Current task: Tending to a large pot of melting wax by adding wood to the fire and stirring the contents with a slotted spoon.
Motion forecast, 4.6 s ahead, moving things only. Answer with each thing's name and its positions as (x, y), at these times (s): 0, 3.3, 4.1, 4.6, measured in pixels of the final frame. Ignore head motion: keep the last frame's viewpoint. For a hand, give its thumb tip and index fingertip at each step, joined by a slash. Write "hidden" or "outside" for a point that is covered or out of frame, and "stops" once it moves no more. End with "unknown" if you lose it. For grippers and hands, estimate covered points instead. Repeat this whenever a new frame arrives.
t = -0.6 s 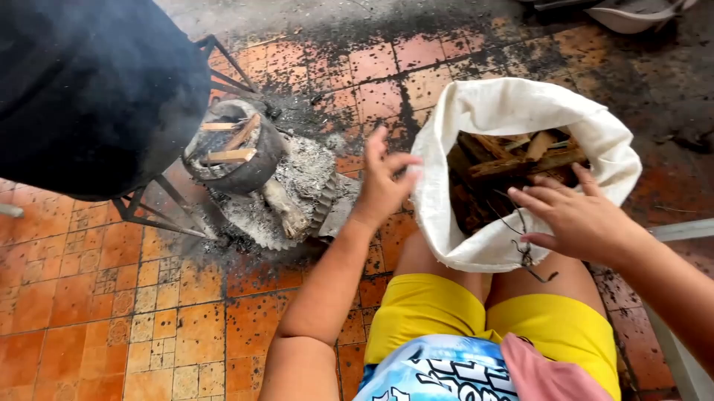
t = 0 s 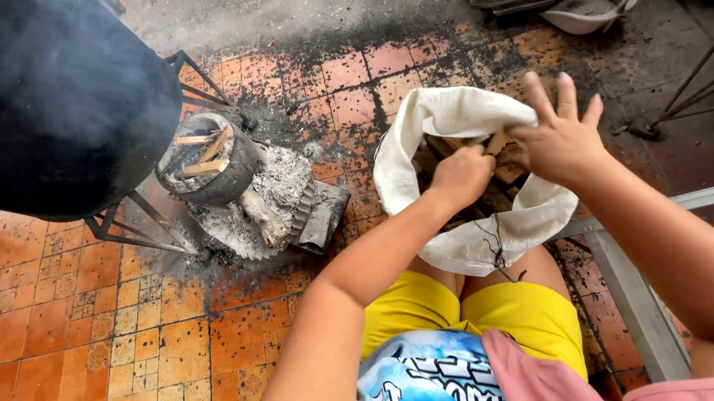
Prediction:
white sack of firewood: (474, 182) hidden (487, 168) (493, 167)
tapered wood chip: (498, 141) (210, 155) stops
left hand: (491, 171)/(484, 175) (281, 139)/(283, 130) (396, 157)/(414, 113) (518, 142)/(518, 144)

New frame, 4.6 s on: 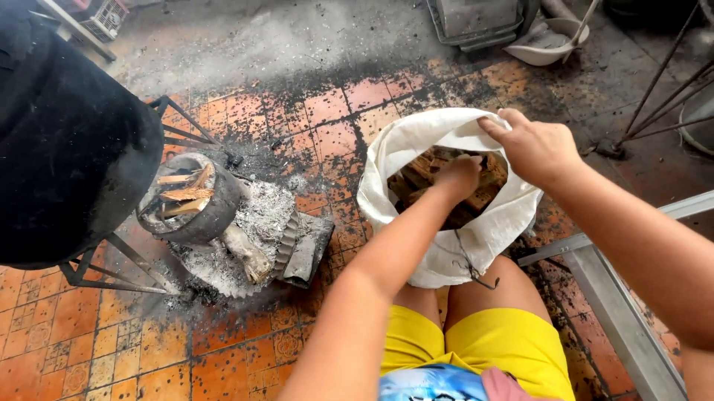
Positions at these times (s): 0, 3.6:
white sack of firewood: (448, 195) (422, 210)
left hand: (478, 168)/(479, 169) (330, 255)/(329, 244)
right hand: (519, 144)/(483, 122) (447, 246)/(480, 238)

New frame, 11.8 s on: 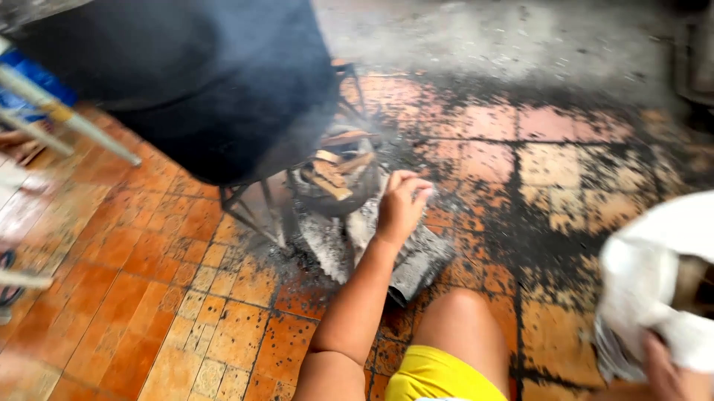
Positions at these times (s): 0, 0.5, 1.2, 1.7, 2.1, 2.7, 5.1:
white sack of firewood: (660, 290) outside outside outside outside outside hidden
left hand: (428, 191)/(428, 186) (613, 286)/(636, 247) (587, 279)/(651, 252) outside (663, 285)/(665, 270) (614, 270)/(612, 261) (301, 172)/(297, 170)
right hand: (649, 331)/(655, 316) (600, 356)/(593, 363) outside outside outside outside unknown

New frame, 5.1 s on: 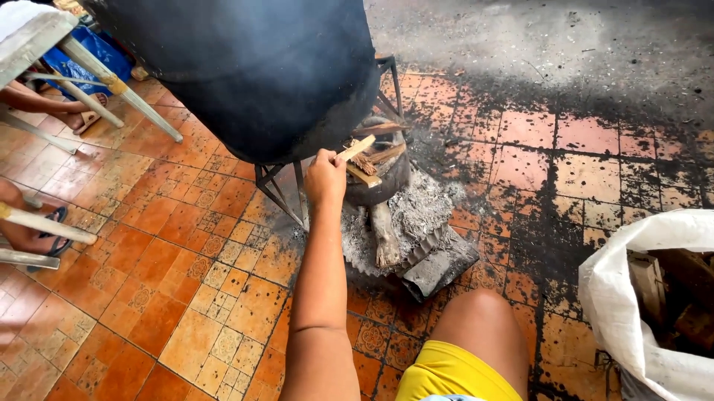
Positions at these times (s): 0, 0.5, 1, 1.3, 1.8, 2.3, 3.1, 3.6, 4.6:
pale flat wood stick: (356, 148) (372, 145) (384, 147) stops
left hand: (339, 160)/(336, 158) (391, 161)/(391, 156) (543, 286)/(549, 275) outside/(672, 352) outside outside outside outside (603, 282)/(629, 240)

